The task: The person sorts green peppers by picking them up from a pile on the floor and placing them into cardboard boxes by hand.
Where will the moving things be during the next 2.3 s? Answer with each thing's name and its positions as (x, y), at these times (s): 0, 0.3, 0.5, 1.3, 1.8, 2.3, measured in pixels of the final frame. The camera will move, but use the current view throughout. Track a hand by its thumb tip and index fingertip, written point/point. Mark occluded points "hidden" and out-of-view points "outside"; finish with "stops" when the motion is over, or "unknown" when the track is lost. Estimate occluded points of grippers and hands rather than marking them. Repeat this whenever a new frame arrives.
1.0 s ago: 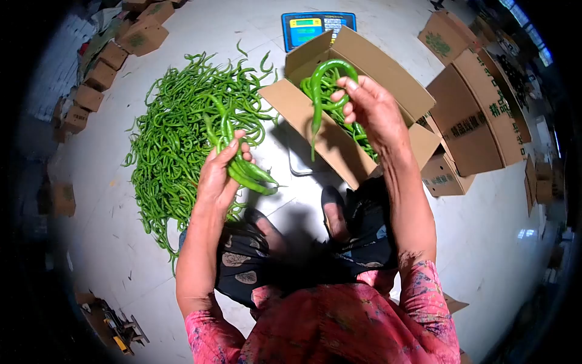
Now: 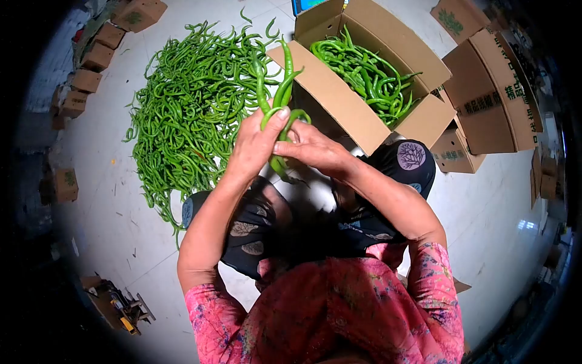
bunch of long green peppers: (276, 118) (280, 115) (306, 112) (314, 105) (347, 80) (371, 78)
curved green pepper: (293, 116) (296, 113) (263, 139) (288, 95) (273, 105) hidden
left hand: (285, 111)/(289, 104) (285, 109)/(290, 104) (252, 92)/(275, 94) (291, 114)/(291, 106) (268, 86)/(275, 89) (316, 41)/(328, 45)
right hand: (273, 151)/(272, 134) (279, 137)/(271, 119) (287, 117)/(279, 103) (295, 124)/(289, 114) (325, 108)/(319, 92) (358, 84)/(345, 75)

